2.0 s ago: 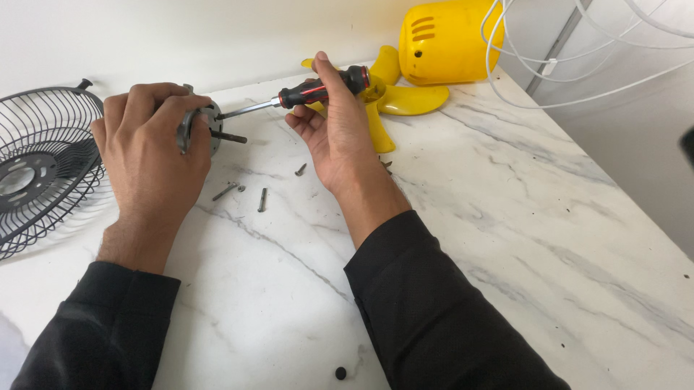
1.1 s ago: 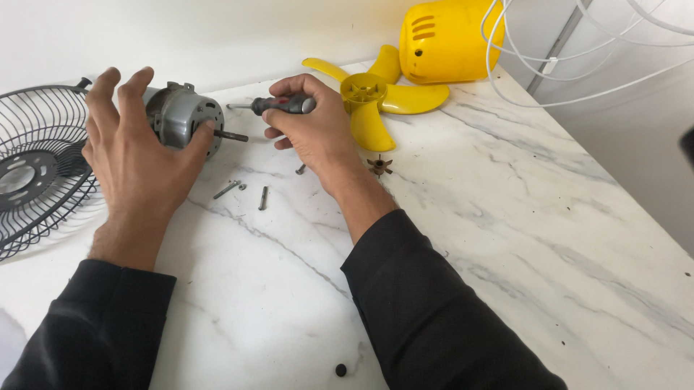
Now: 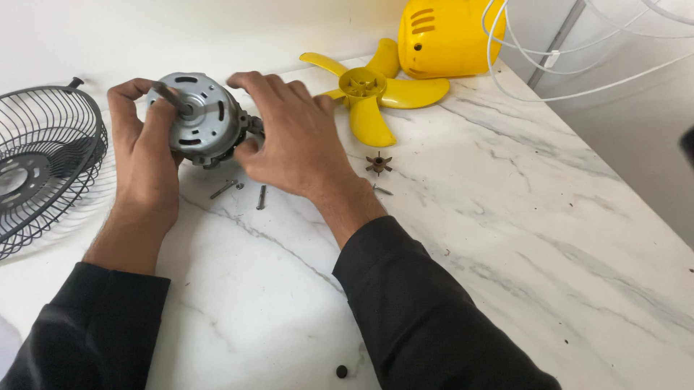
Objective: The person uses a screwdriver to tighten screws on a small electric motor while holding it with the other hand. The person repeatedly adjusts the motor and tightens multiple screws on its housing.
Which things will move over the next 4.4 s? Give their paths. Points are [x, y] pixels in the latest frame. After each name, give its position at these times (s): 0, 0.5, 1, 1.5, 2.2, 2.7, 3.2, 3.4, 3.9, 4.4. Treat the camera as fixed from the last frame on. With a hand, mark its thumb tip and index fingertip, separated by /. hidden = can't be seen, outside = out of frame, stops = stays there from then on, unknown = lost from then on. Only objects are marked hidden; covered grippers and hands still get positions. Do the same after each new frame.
gray metal electric motor: [202, 119] [201, 122] [213, 124] [213, 126] [209, 128] [210, 128] [207, 128] [210, 125] [213, 130] [221, 136]
left hand: [165, 102]/[158, 88] [165, 89]/[175, 99] [181, 93]/[183, 89] [187, 95]/[186, 99] [186, 99]/[184, 107] [185, 101]/[188, 104] [180, 102]/[188, 96] [181, 107]/[195, 99] [187, 107]/[199, 100] [194, 106]/[205, 100]
right hand: [250, 152]/[234, 81] [193, 176]/[207, 60] [203, 172]/[214, 78] [206, 172]/[217, 80] [196, 172]/[221, 85] [198, 175]/[218, 85] [179, 174]/[211, 82] [183, 166]/[225, 80] [190, 166]/[225, 84] [212, 125]/[230, 54]

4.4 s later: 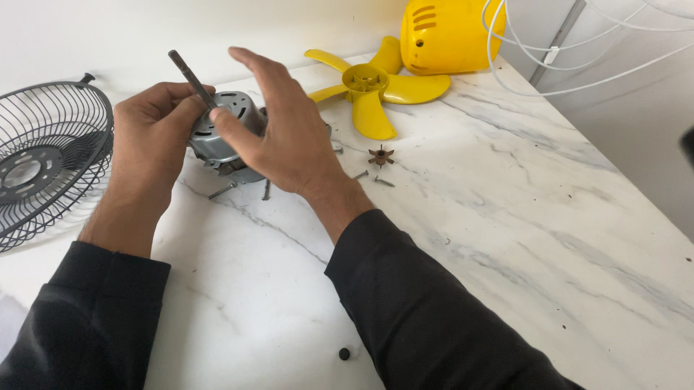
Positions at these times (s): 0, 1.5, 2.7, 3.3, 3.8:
gray metal electric motor: [224, 132] [224, 129] [184, 114] stops
red and black screwdriver: hidden [278, 87] [297, 73] [302, 80] [291, 82]
left hand: [198, 102]/[209, 97] [174, 118]/[168, 85] [219, 124]/[151, 90] [166, 117]/[157, 102] [170, 110]/[174, 109]
right hand: [216, 120]/[234, 50] [282, 77]/[303, 50] [334, 39]/[327, 46] [333, 24]/[315, 43] [349, 41]/[316, 61]

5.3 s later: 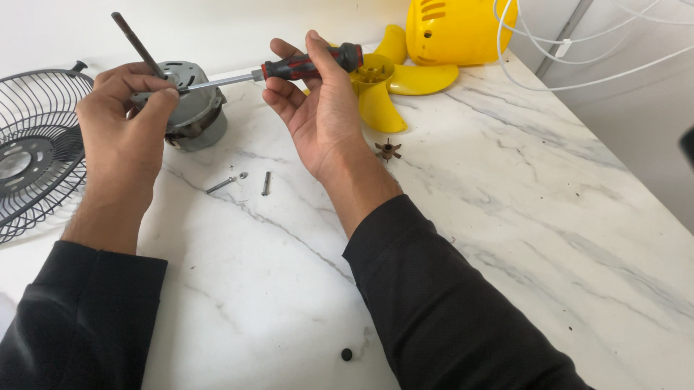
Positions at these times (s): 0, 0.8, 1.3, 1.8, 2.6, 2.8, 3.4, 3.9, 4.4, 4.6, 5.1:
red and black screwdriver: [282, 70] [282, 70] [281, 67] [278, 68] [286, 64] [279, 72] [276, 71] [283, 60] [273, 33] [265, 18] [247, 14]
left hand: [171, 96]/[173, 95] [166, 102]/[173, 95] [170, 96]/[174, 92] [169, 94]/[166, 82] [184, 101]/[171, 90] [188, 103]/[174, 92] [186, 101]/[167, 88] [207, 102]/[175, 93] [202, 101]/[159, 91] [189, 105]/[131, 64] [214, 98]/[180, 76]
right hand: [312, 35]/[291, 47] [311, 34]/[291, 43] [307, 35]/[293, 42] [295, 24]/[282, 38] [307, 29]/[295, 37] [299, 37]/[284, 43] [291, 29]/[281, 40] [271, 59]/[301, 19] [277, 4]/outside outside/[263, 1] outside/[248, 4]

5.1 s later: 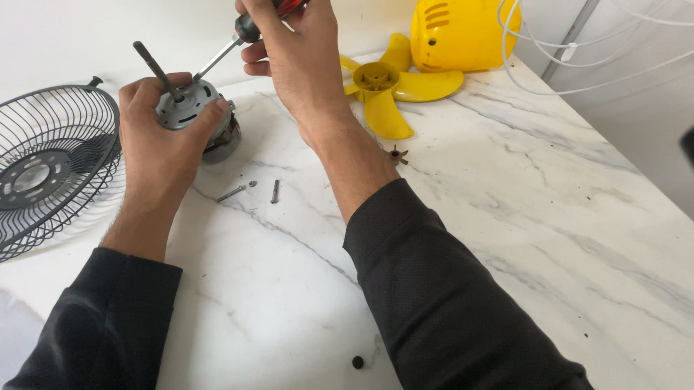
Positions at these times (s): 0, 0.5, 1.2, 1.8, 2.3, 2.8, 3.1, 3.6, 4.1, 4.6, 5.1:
red and black screwdriver: [252, 25] [250, 25] [226, 13] [218, 5] [206, 5] [228, 17] [227, 11] [240, 8] [269, 85] [258, 124] [255, 112]
left hand: [222, 107]/[189, 87] [225, 110]/[192, 85] [227, 110]/[191, 87] [232, 115]/[197, 87] [233, 116]/[196, 88] [232, 114]/[197, 88] [228, 113]/[191, 88] [228, 114]/[184, 93] [196, 116]/[168, 85] [206, 118]/[162, 91] [167, 125]/[164, 95]
right hand: outside/[253, 15] outside/[251, 13] outside outside outside outside outside outside [266, 53]/[268, 63] [263, 145]/[244, 124] [196, 145]/[209, 89]

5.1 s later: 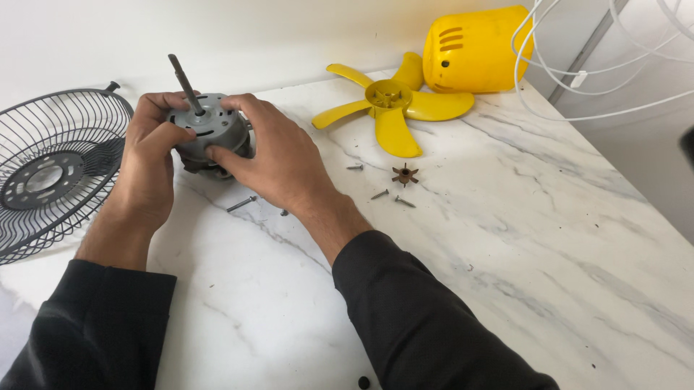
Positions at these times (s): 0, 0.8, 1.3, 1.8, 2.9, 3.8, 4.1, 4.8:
red and black screwdriver: [269, 125] [266, 104] stops
left hand: [183, 135]/[182, 106] [204, 136]/[208, 127] [193, 127]/[194, 127] [197, 121]/[190, 130] [193, 132]/[196, 127] [191, 133]/[198, 128] [193, 132]/[196, 133] [188, 135]/[196, 131]
right hand: [210, 156]/[226, 102] [198, 164]/[213, 105] [199, 164]/[221, 109] [201, 164]/[222, 107] stops

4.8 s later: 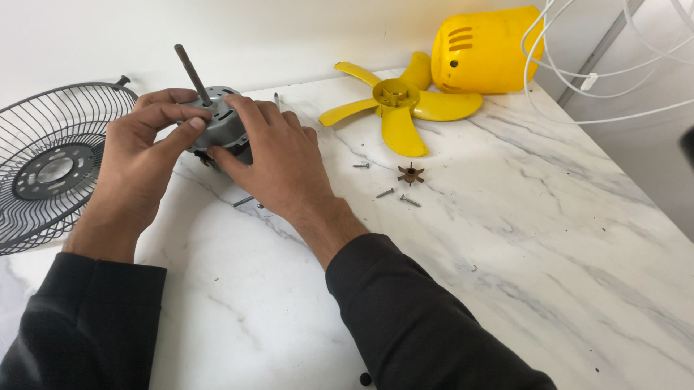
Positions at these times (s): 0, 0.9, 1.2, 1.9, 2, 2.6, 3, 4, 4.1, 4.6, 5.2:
gray metal electric motor: [219, 125] [219, 127] [222, 125] [223, 124] [221, 124] [224, 126] [224, 126] [218, 126] [219, 126] [201, 113] [216, 115]
red and black screwdriver: [278, 100] [278, 100] [278, 100] [278, 100] [278, 100] [285, 151] [282, 158] [336, 77] [344, 83] [341, 85] [323, 84]
left hand: [199, 128]/[206, 124] [201, 128]/[208, 122] [205, 128]/[208, 124] [211, 122]/[210, 107] [214, 122]/[206, 108] [191, 110]/[191, 103] [188, 109]/[190, 104] [250, 139]/[185, 94] [250, 140]/[186, 96] [245, 142]/[168, 76] [238, 149]/[197, 76]
right hand: [215, 159]/[233, 100] [216, 157]/[233, 100] [212, 158]/[235, 106] [220, 148]/[247, 94] [229, 125]/[263, 82] [297, 152]/[274, 149] [300, 167]/[275, 159] [350, 52]/[344, 65] [361, 55]/[351, 68] [365, 53]/[345, 72] [343, 57]/[329, 67]

